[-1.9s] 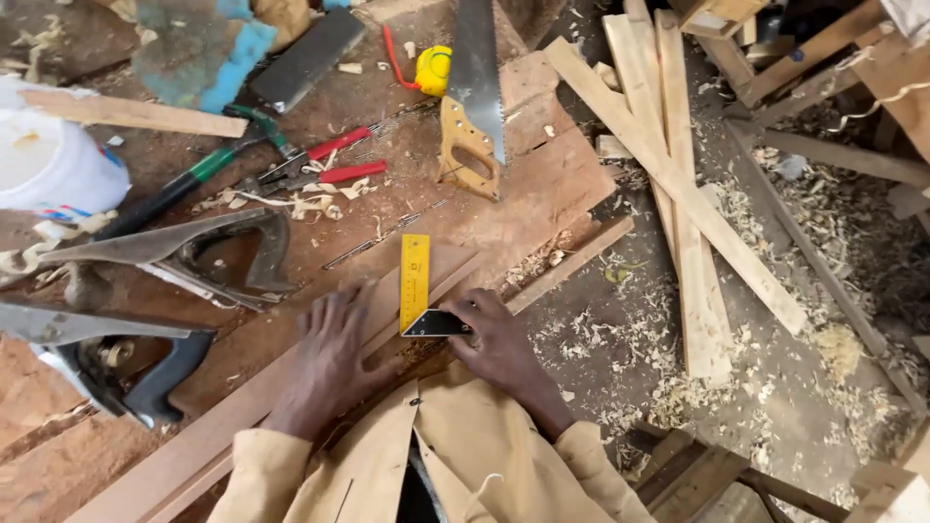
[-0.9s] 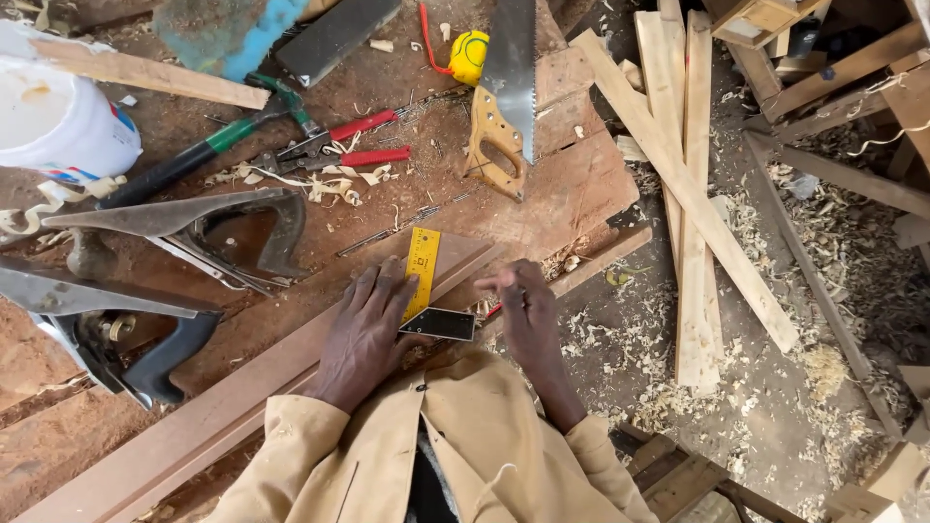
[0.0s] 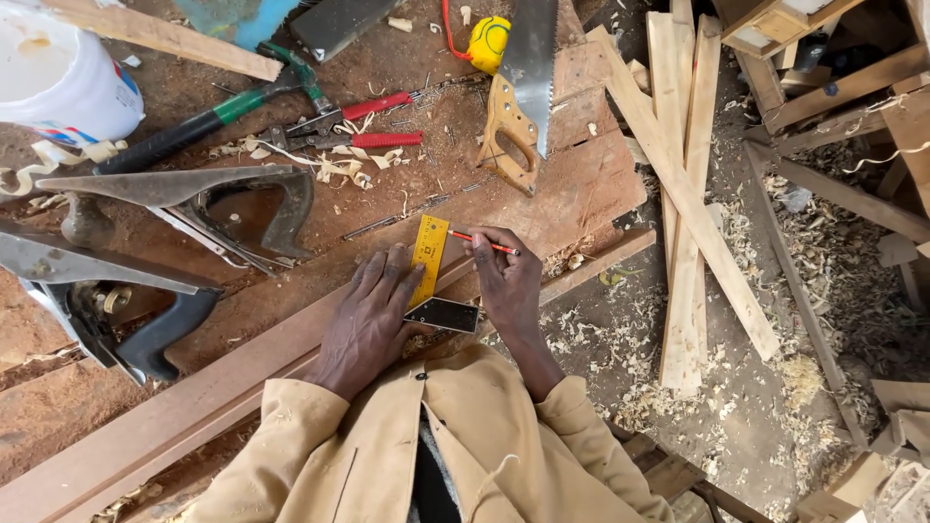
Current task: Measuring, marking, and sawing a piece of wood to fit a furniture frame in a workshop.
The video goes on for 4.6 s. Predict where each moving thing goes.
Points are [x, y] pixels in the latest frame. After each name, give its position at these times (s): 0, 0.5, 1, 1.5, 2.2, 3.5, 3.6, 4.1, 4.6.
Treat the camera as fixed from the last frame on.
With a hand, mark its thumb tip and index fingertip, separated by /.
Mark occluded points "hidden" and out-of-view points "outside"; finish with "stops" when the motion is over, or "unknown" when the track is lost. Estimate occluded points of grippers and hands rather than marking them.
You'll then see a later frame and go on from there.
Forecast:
try square with yellow blade and black stock: [430, 278] [429, 279] [430, 280] [428, 275] [426, 274] [426, 155] [385, 106] [347, 116] [347, 116]
red pencil: [484, 243] [480, 262] [480, 263] [471, 274] [470, 283] [462, 186] [437, 177] [300, 128] [300, 128]
handsaw with wooden handle: [525, 84] [525, 84] [525, 84] [525, 84] [525, 84] [525, 84] [525, 84] [590, 114] [775, 244]
long reddish-brown grooved plank: [254, 378] [261, 379] [256, 380] [258, 376] [258, 374] [271, 371] [277, 369] [377, 309] [475, 209]
left hand: [436, 338]/[420, 268] [434, 339]/[420, 270] [431, 340]/[423, 271] [431, 332]/[421, 268] [431, 332]/[418, 267] [391, 331]/[356, 276] [392, 328]/[360, 275] [430, 305]/[416, 256] [570, 188]/[575, 144]
right hand: [478, 236]/[469, 233] [470, 253]/[458, 248] [467, 250]/[457, 243] [459, 266]/[450, 267] [460, 275]/[446, 276] [427, 225]/[435, 189] [383, 167]/[399, 130] [589, 214]/[613, 177] [737, 329]/[754, 300]

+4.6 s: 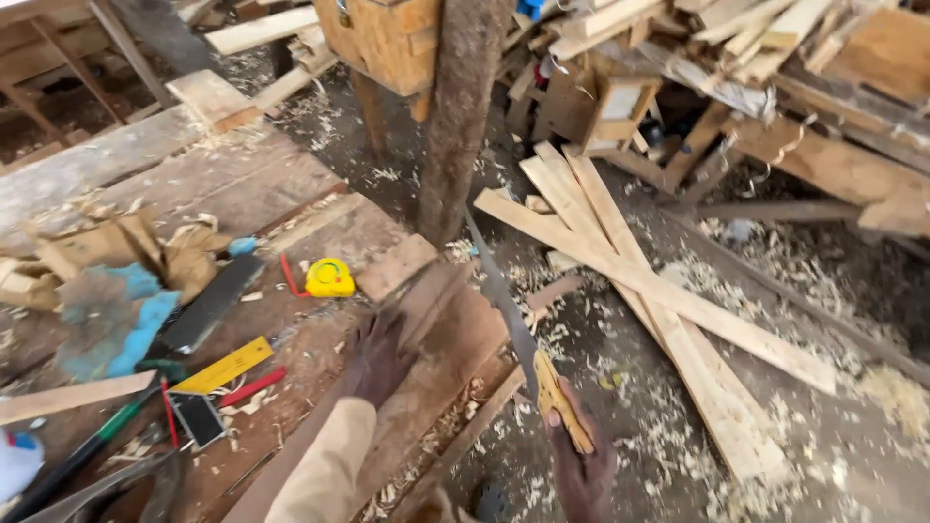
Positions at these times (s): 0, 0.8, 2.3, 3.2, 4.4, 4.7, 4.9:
handsaw with wooden handle: [523, 341] [472, 283] [433, 213] [436, 282] [435, 279] [427, 202] [413, 197]
long reddish-brown grooved plank: [334, 407] [380, 350] [380, 354] [385, 351] [388, 350] [393, 346] [384, 344]
left hand: [415, 350]/[403, 316] [446, 299]/[431, 233] [429, 319]/[401, 246] [433, 314]/[404, 254] [436, 310]/[406, 251] [431, 316]/[412, 253] [425, 320]/[410, 250]
right hand: [557, 422]/[567, 385] [503, 379]/[506, 357] [459, 244]/[462, 228] [476, 344]/[477, 321] [471, 365]/[473, 355] [458, 209]/[454, 206] [440, 217]/[441, 205]

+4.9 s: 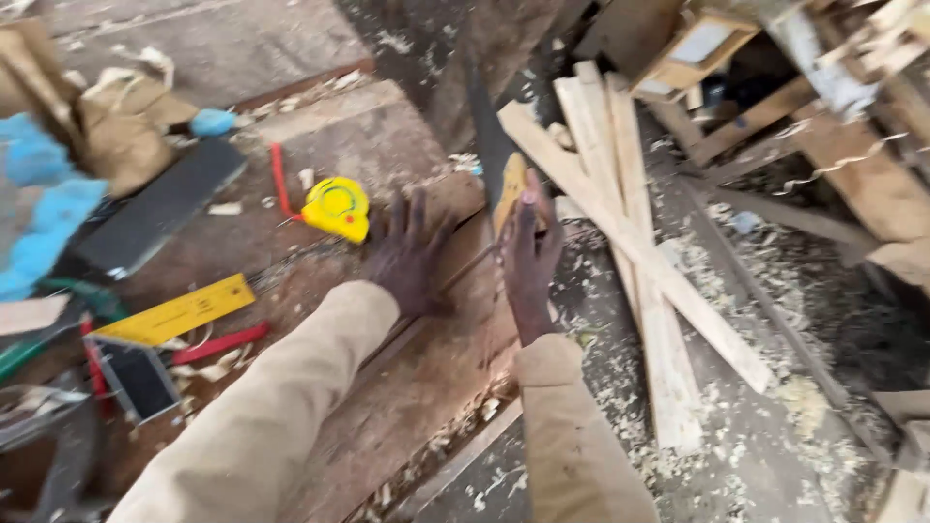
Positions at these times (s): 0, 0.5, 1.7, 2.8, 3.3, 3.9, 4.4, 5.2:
handsaw with wooden handle: [497, 153] [501, 165] [506, 206] [504, 296] [509, 335] [510, 336] [525, 266] [508, 338]
long reddish-brown grooved plank: [392, 334] [384, 348] [380, 340] [378, 339] [380, 347] stops
right hand: [527, 195]/[525, 170] [540, 193]/[532, 170] [541, 291]/[536, 253] [528, 417]/[530, 375] [534, 464]/[543, 428] [543, 473]/[539, 425] [536, 366]/[546, 321] [547, 482]/[547, 441]

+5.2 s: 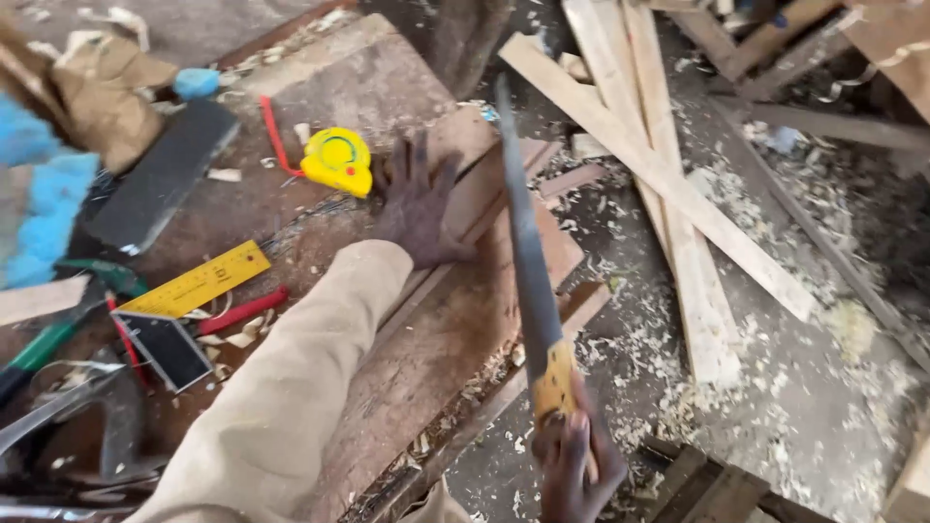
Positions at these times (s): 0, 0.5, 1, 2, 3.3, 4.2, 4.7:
handsaw with wooden handle: [535, 283] [539, 272] [545, 176] [526, 180] [525, 81] [536, 218] [536, 89]
right hand: [587, 424]/[583, 385] [563, 386]/[559, 342] [569, 244]/[562, 220] [554, 254]/[551, 220] [549, 145]/[542, 120] [554, 315]/[546, 265] [553, 146]/[555, 113]

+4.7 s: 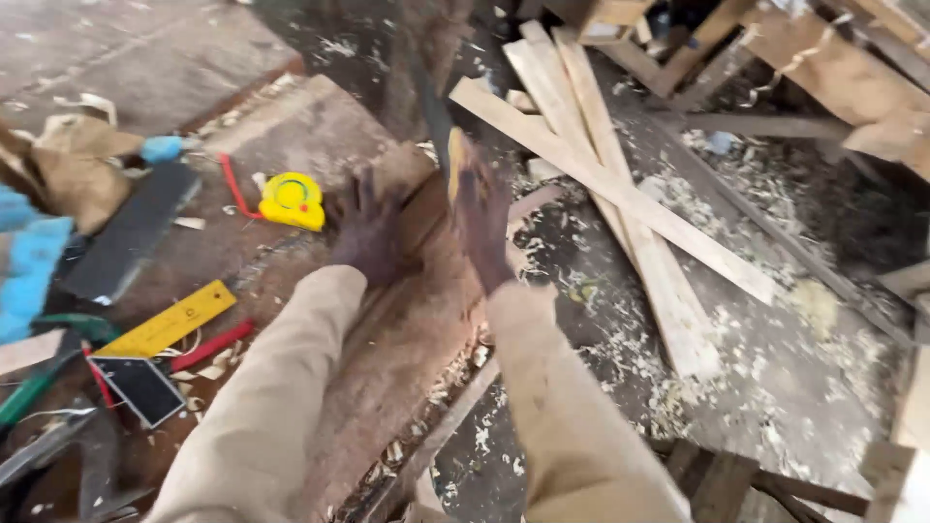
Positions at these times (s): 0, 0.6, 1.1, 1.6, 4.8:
handsaw with wooden handle: [443, 134] [438, 115] [431, 140] [472, 281] [464, 221]
right hand: [465, 177]/[464, 150] [460, 149]/[459, 133] [458, 204]/[448, 198] [515, 375]/[510, 338] [514, 296]/[494, 263]

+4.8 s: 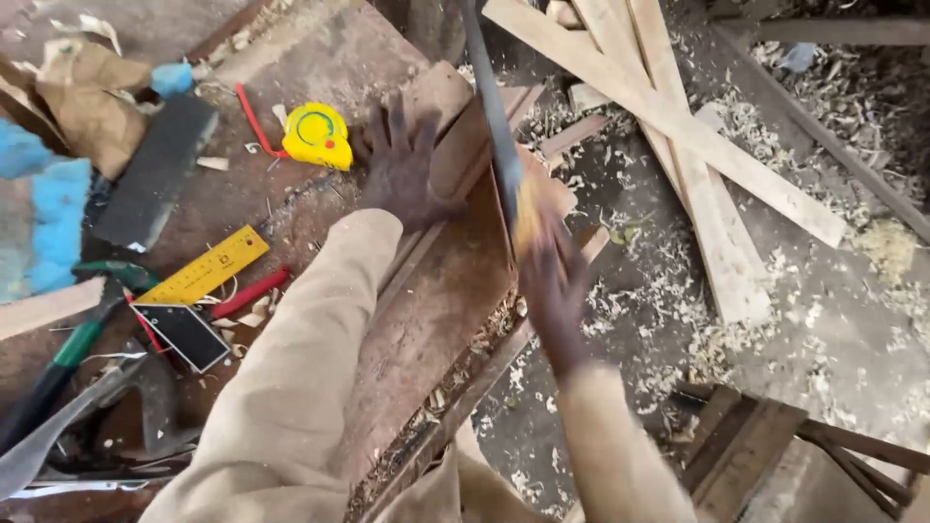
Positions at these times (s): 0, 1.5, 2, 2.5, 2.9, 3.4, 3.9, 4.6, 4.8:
handsaw with wooden handle: [506, 153] [518, 112] [497, 89] [509, 212] [523, 242] [517, 178] [521, 225] [528, 186] [528, 228]
right hand: [563, 240]/[540, 201] [531, 175]/[529, 138] [522, 141]/[512, 108] [574, 319]/[557, 280] [555, 357]/[541, 307] [535, 237]/[529, 198] [552, 305]/[543, 250] [528, 260]/[522, 213] [558, 310]/[551, 261]

